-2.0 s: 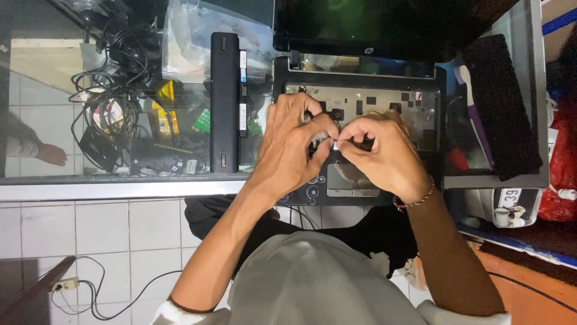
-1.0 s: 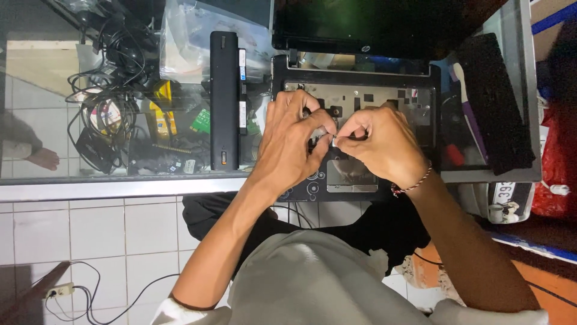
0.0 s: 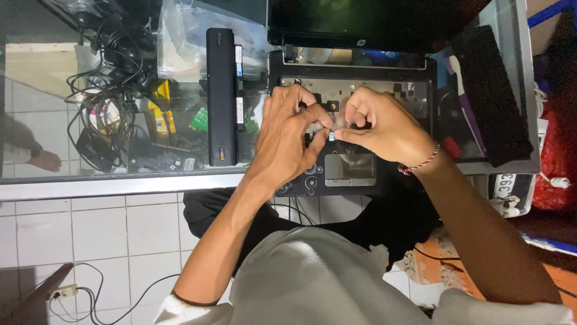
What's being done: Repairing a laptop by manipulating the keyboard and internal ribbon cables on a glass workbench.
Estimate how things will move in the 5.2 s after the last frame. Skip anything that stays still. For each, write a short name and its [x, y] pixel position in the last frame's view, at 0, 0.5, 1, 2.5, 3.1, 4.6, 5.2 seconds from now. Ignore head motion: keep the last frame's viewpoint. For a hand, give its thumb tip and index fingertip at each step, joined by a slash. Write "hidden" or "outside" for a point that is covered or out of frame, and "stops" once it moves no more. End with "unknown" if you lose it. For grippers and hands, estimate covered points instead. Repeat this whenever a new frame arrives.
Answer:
red-handled screwdriver: [453, 153] [453, 153] [453, 153] [453, 153] [452, 151] [384, 119] [384, 120]
right hand: [341, 137]/[350, 120] [339, 134]/[348, 117] [341, 135]/[343, 122] [343, 137]/[343, 125] [439, 152]/[449, 134] [373, 119]/[365, 129] [371, 121]/[364, 129]

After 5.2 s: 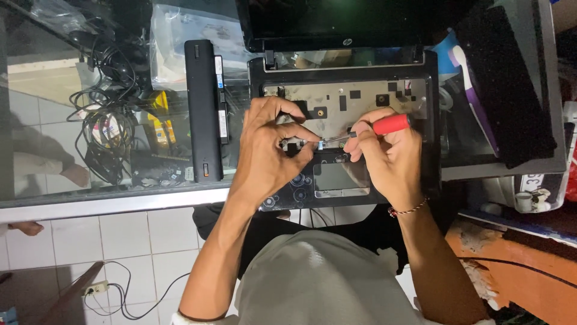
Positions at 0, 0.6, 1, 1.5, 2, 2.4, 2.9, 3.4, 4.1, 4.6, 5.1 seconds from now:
red-handled screwdriver: [372, 130] [357, 113] [353, 115] [359, 115] [357, 119] [357, 119] [357, 120] [359, 118] [359, 122] [368, 119] [377, 113]
left hand: [310, 148]/[314, 143] [306, 143]/[317, 141] [305, 144]/[316, 144] [305, 144]/[315, 143] [306, 143]/[316, 143] [307, 144]/[317, 143] [306, 144]/[317, 144] [306, 143]/[317, 142] [307, 143]/[318, 143] [308, 144]/[319, 145] [313, 148]/[319, 155]
right hand: [362, 129]/[354, 138] [343, 113]/[336, 123] [337, 115]/[332, 126] [347, 114]/[339, 127] [340, 118]/[336, 129] [339, 118]/[336, 129] [340, 118]/[337, 129] [345, 115]/[341, 126] [341, 119]/[340, 132] [352, 115]/[346, 129] [362, 106]/[354, 125]

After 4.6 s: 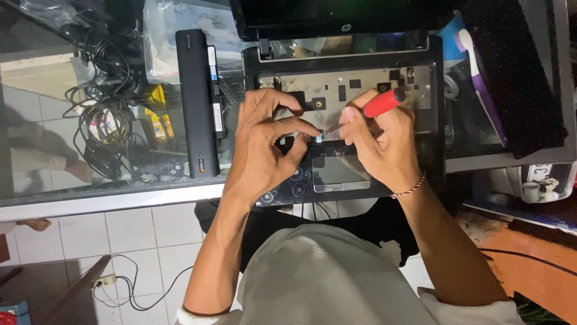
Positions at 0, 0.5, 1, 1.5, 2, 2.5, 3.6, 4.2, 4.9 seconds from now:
red-handled screwdriver: [366, 111] [380, 109] [431, 125] hidden [494, 268] [450, 247] outside outside outside
black laptop keyboard with silver back and ribbon cable: [511, 76] [511, 76] [511, 76] [511, 76] [511, 76] [511, 76] [511, 76] [516, 67] outside
left hand: [305, 138]/[316, 139] [309, 142]/[316, 150] [312, 138]/[306, 120] [315, 138]/[307, 120] [332, 204]/[311, 159] [327, 210]/[311, 160] [314, 204]/[321, 183] [313, 204]/[318, 184] [333, 229]/[320, 185]
right hand: [350, 107]/[344, 122] [360, 98]/[352, 117] [392, 82]/[373, 102] [477, 99]/[463, 76] [402, 178]/[402, 178] [369, 200]/[398, 198] [461, 126]/[480, 163] [498, 128]/outside [576, 141]/outside

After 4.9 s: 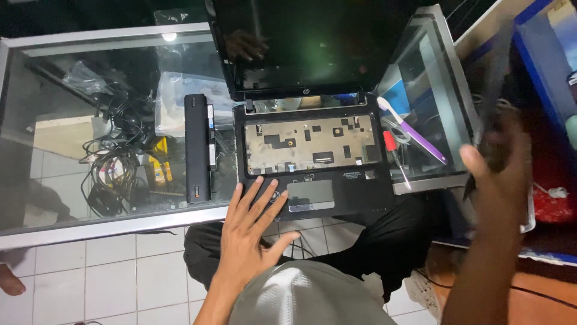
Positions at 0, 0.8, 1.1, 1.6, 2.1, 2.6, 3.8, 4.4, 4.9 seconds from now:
black laptop keyboard with silver back and ribbon cable: [491, 108] [330, 150] [317, 134] [305, 140] [312, 136] [317, 180] stops
left hand: [301, 231]/[288, 193] [280, 146]/[272, 126] [267, 133]/[256, 120] [251, 121]/[263, 104] [262, 128]/[268, 104] [277, 192]/[281, 181] [274, 213]/[283, 204] [275, 210]/[283, 200] [255, 212]/[287, 191]
right hand: [462, 153]/[482, 124] [372, 171]/[352, 169] [363, 157]/[345, 146] [335, 168]/[318, 142] [358, 135]/[360, 105] [364, 190]/[362, 174] [329, 157]/[322, 158] [323, 151]/[316, 146] [326, 148]/[322, 140]

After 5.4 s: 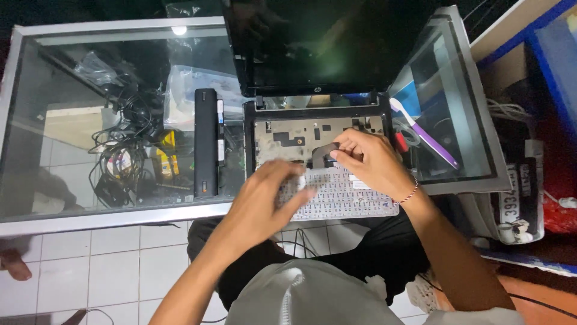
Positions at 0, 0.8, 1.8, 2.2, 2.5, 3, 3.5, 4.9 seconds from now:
black laptop keyboard with silver back and ribbon cable: [328, 193] [326, 189] [323, 192] [320, 193] [320, 194] [321, 187] stops
left hand: [311, 198]/[306, 177] [323, 143]/[317, 136] [319, 156]/[323, 154] [315, 153]/[318, 153] [315, 155]/[316, 154] [320, 147]/[324, 144] [323, 151]/[321, 148] [326, 152]/[326, 146]

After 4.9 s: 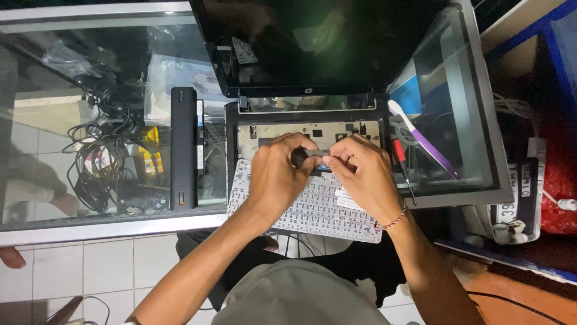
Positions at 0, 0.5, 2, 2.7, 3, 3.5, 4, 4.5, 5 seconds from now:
left hand: [318, 166]/[318, 159] [316, 160]/[313, 150] [306, 239]/[301, 185] [305, 239]/[301, 185] [305, 238]/[302, 185] [303, 237]/[301, 185] [304, 237]/[301, 185] [314, 196]/[291, 167] [311, 165]/[314, 160]
right hand: [333, 157]/[330, 154] [329, 158]/[330, 154] [327, 160]/[335, 163] [327, 161]/[335, 167] [327, 162]/[334, 167] [324, 161]/[342, 170] [325, 162]/[344, 170] [327, 161]/[342, 170] [332, 163]/[330, 161]

